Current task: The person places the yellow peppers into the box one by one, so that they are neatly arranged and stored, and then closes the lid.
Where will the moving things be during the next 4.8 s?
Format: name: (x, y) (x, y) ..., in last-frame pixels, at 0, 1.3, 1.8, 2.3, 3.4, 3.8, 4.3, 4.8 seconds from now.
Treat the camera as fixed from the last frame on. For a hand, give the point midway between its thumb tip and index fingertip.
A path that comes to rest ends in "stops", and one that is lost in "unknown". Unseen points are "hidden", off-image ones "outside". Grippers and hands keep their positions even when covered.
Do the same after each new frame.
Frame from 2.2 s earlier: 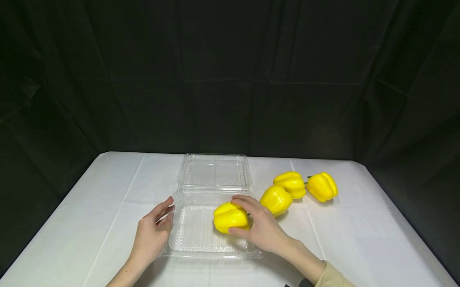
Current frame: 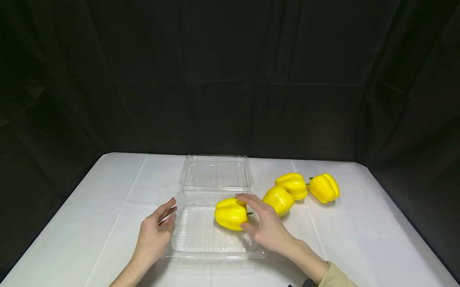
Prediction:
right hand: (247, 208) (258, 202) (267, 198) (273, 198) (286, 195) stops

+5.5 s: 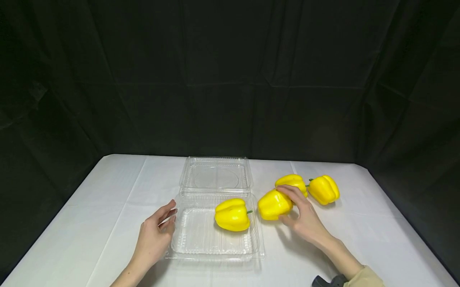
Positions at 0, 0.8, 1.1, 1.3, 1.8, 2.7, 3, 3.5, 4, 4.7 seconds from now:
yellow bell pepper: (275, 205) (275, 202) (275, 202) (275, 202) (276, 197) (276, 195) (276, 194) (271, 193) (263, 194) (251, 194)
right hand: (284, 199) (283, 196) (283, 196) (283, 195) (286, 192) (286, 189) (286, 188) (282, 188) (274, 187) (262, 189)

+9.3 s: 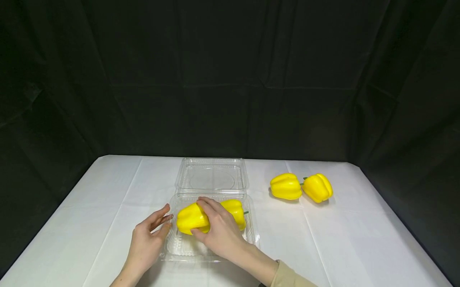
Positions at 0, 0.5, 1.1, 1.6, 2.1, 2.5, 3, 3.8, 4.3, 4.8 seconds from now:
right hand: (205, 212) (206, 211) (208, 210) (211, 206) (213, 204) (222, 201) (234, 198) (257, 193) (272, 187) (289, 178)

